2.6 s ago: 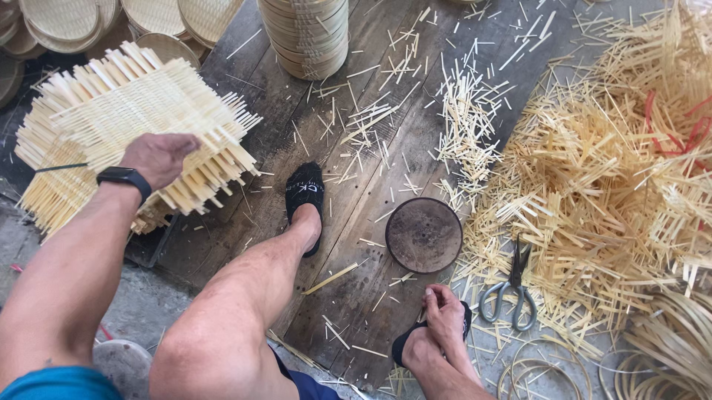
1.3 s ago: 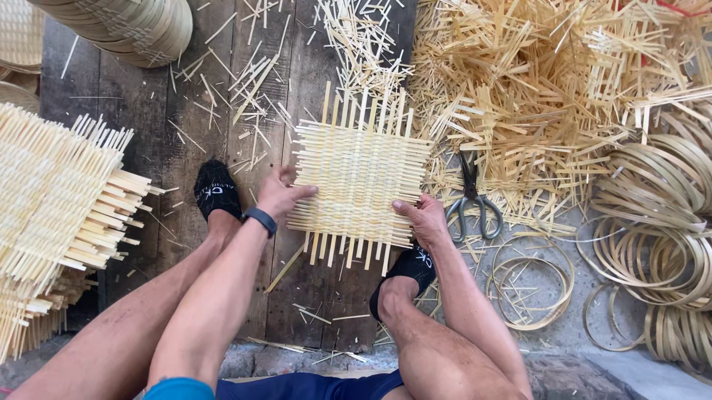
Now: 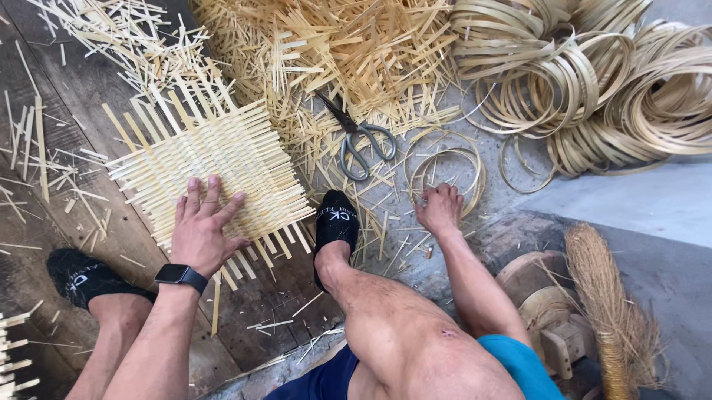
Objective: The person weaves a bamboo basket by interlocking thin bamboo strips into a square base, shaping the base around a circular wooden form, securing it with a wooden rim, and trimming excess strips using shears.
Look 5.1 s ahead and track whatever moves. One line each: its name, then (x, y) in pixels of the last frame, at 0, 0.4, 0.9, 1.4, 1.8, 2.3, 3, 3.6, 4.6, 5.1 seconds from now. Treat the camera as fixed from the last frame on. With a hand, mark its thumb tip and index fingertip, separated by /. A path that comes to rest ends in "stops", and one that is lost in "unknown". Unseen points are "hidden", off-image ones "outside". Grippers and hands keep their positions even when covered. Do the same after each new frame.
woven bamboo mat: (211, 178) (225, 194) stops
thin bamboo hoop: (444, 170) (451, 172) (463, 192) outside outside (54, 370) (128, 334) (138, 273) (208, 220) (218, 216)
left hand: (248, 244)/(242, 196) (234, 220)/(207, 175) (241, 208)/(218, 181) (123, 184)/(198, 239) (59, 211)/(134, 274) (30, 213)/(73, 213) (115, 201)/(137, 230) (114, 205)/(136, 205) (187, 216)/(181, 208) (198, 215)/(187, 211)
right hand: (418, 206)/(425, 194) (477, 194)/(479, 174) (488, 151)/(490, 144) (208, 250)/(205, 231) (156, 267)/(157, 250) (252, 117)/(233, 147) (259, 136)/(270, 177) (262, 168)/(263, 160) (279, 172)/(281, 164) (282, 171)/(286, 163)

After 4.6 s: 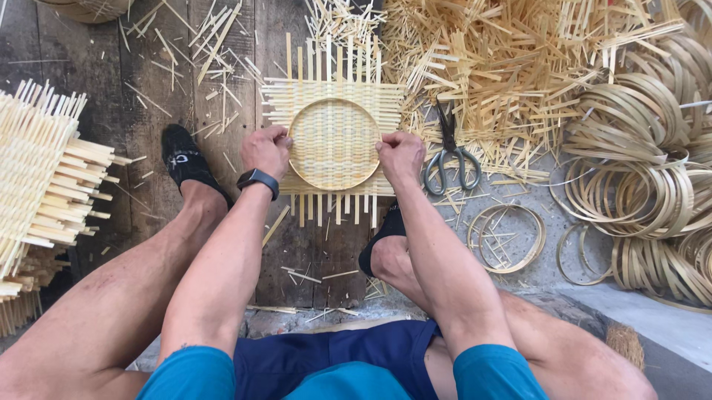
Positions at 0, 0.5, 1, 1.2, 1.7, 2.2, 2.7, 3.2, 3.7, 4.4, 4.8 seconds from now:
woven bamboo mat: (333, 136) (333, 136) (333, 136) (333, 136) (344, 106) (341, 109) (339, 108) (339, 113) (338, 112) (346, 119) (336, 128)
thin bamboo hoop: (334, 144) (337, 145) (336, 143) (336, 147) (340, 132) stops
left hand: (287, 138)/(287, 130) (292, 143)/(285, 136) (291, 139)/(287, 130) (292, 142)/(287, 135) (342, 92)/(341, 84) (341, 89)/(337, 87) (335, 86)/(333, 85) (337, 92)/(335, 88) (333, 95)/(333, 87) (340, 92)/(336, 91) (344, 91)/(339, 91)
right hand: (380, 144)/(385, 139) (382, 144)/(388, 140) (380, 147)/(385, 141) (380, 149)/(386, 145) (314, 179)/(311, 126) (317, 178)/(312, 133) (322, 178)/(311, 134) (318, 176)/(310, 133) (326, 165)/(317, 130) (306, 165)/(311, 132) (343, 98)/(346, 88)

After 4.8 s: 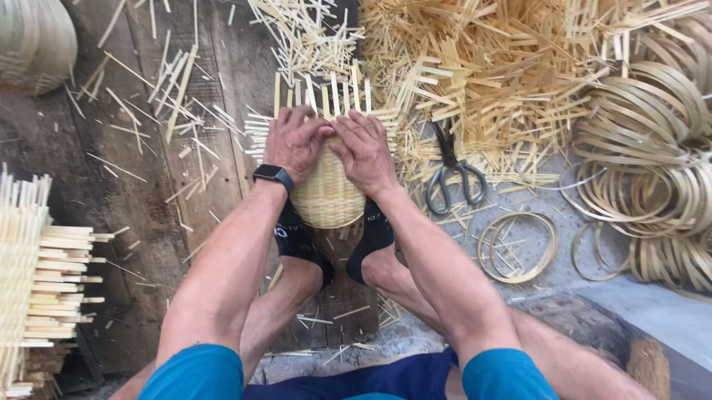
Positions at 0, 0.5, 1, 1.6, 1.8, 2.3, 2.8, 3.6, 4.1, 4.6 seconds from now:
woven bamboo mat: (328, 176) (331, 172) (318, 170) (332, 180) (330, 180) (334, 176) (325, 168) (336, 146) (338, 141) (337, 158)
metal shears with grey handles: (452, 169) (452, 169) (452, 169) (452, 169) (452, 169) (452, 169) (452, 169) (452, 159) (448, 174) (444, 206)
left hand: (331, 130)/(325, 126) (329, 121)/(324, 122) (332, 113)/(322, 119) (327, 116)/(307, 100) (289, 132)/(283, 132) (292, 138)/(293, 142) (340, 160)/(320, 112) (314, 215)/(325, 206) (368, 159)/(353, 111) (365, 179)/(357, 137)
right hand: (331, 144)/(334, 129) (341, 121)/(347, 127) (341, 116)/(358, 132) (334, 108)/(332, 110) (299, 127)/(308, 127) (294, 128)/(308, 131) (573, 144)/(578, 138) (455, 189)/(470, 175) (444, 202)/(454, 190) (430, 220)/(442, 215)

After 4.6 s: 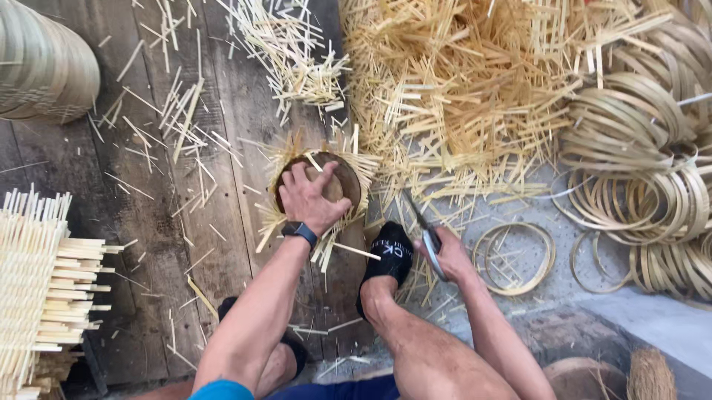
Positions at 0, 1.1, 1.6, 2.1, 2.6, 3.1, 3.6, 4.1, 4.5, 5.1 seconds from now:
woven bamboo mat: (318, 187) (331, 195) (334, 200) (334, 198) (329, 207) (328, 206) (328, 205) (328, 203) (324, 199) (320, 204)
round wooden form: (318, 187) (331, 194) (335, 200) (334, 197) (330, 207) (329, 205) (329, 204) (330, 202) (325, 199) (321, 204)
metal shears with grey handles: (427, 231) (404, 206) (426, 193) (426, 193) (431, 198) (428, 234) (393, 212) (387, 190) (390, 204) (381, 191)
left hand: (343, 205)/(333, 167) (357, 213)/(333, 176) (358, 223)/(339, 183) (360, 224)/(337, 179) (344, 236)/(338, 187) (348, 232)/(342, 184) (348, 232)/(343, 183) (344, 232)/(345, 183) (345, 225)/(337, 178) (342, 230)/(338, 182)
right hand: (413, 245)/(428, 241) (407, 212)/(416, 215) (365, 205)/(370, 196) (366, 201)/(373, 196) (435, 221)/(462, 202) (422, 253)/(443, 244) (387, 231)/(416, 214) (394, 204)/(415, 187) (396, 223)/(398, 224) (400, 200)/(408, 188)

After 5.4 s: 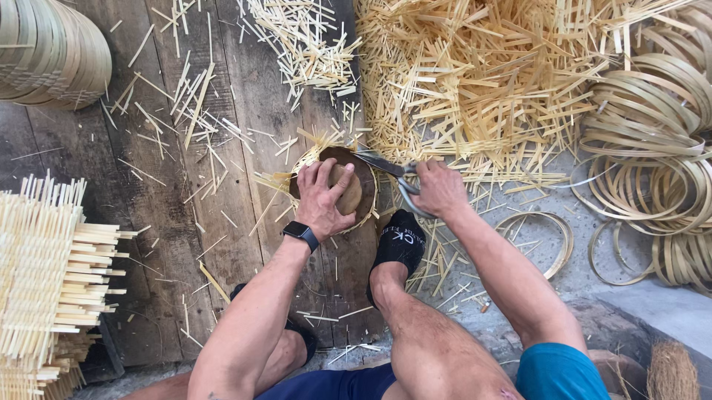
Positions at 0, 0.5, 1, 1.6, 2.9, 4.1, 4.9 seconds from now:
woven bamboo mat: (333, 187) (329, 189) (334, 189) (331, 190) (337, 197) stops
round wooden form: (334, 187) (330, 189) (335, 191) (332, 190) (338, 198) stops
metal shears with grey handles: (400, 173) (396, 186) (388, 175) (392, 173) (375, 171) (389, 177) (394, 187)
clump of woven bamboo offcuts: hidden hidden hidden hidden (399, 178) (433, 142) (433, 142)
left hand: (352, 217)/(355, 168) (356, 207)/(337, 162) (362, 206)/(324, 164) (353, 220)/(355, 182) (352, 227)/(341, 172) (352, 225)/(355, 179) (364, 215)/(337, 170)
right hand: (404, 186)/(422, 171) (403, 209)/(414, 209) (399, 184)/(414, 173) (417, 182)/(425, 174) (400, 185)/(410, 170) (412, 188)/(418, 177) (405, 204)/(423, 185)

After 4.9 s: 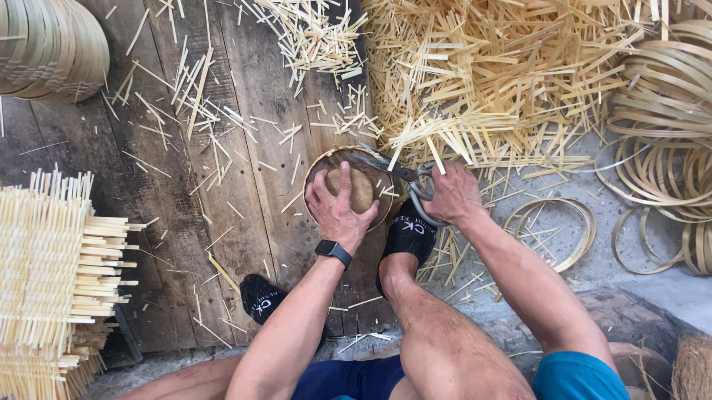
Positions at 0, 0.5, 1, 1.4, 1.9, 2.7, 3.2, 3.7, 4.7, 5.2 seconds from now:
metal shears with grey handles: (408, 176) (403, 165) (400, 165) (389, 161) (412, 155) (393, 167) (443, 207) (484, 118) (454, 159) (454, 159)
clump of woven bamboo offcuts: (447, 133) (447, 133) (447, 133) (447, 133) (447, 133) (447, 133) (447, 133) (526, 72) hidden hidden
left hand: (376, 206)/(347, 160) (369, 214)/(358, 163) (361, 223)/(367, 169) (366, 215)/(365, 169) (363, 222)/(366, 174) (360, 232)/(376, 194) (361, 227)/(375, 193) (360, 190)/(351, 155) (349, 151)/(344, 144) (315, 188)/(310, 185)
right hand: (421, 192)/(440, 173) (412, 180)/(438, 163) (419, 174)/(432, 156) (406, 179)/(422, 142) (418, 170)/(443, 158) (407, 185)/(424, 160) (447, 224)/(457, 217) (474, 135)/(492, 149) (384, 187)/(390, 185) (387, 197)/(388, 201)

